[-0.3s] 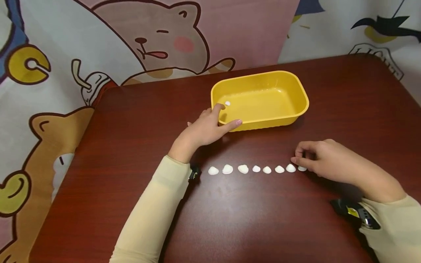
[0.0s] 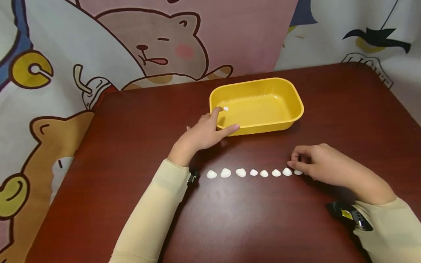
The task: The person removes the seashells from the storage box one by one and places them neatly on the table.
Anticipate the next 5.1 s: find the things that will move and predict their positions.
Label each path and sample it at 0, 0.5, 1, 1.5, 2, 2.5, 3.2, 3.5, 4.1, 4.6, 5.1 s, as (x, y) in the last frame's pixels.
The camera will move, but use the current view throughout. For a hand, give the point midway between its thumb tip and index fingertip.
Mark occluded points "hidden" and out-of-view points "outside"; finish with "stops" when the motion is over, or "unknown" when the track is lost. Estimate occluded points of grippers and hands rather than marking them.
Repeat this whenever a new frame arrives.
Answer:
small white seashell: (226, 109) (226, 109) (226, 109) (226, 109) (226, 109) (226, 111) (228, 115) (228, 117) (282, 98) (316, 168) (315, 179)
right hand: (296, 166) (298, 169) (304, 145) (251, 114) (231, 110) (231, 115) (238, 118) (237, 119) (283, 103) (317, 169) (317, 180)

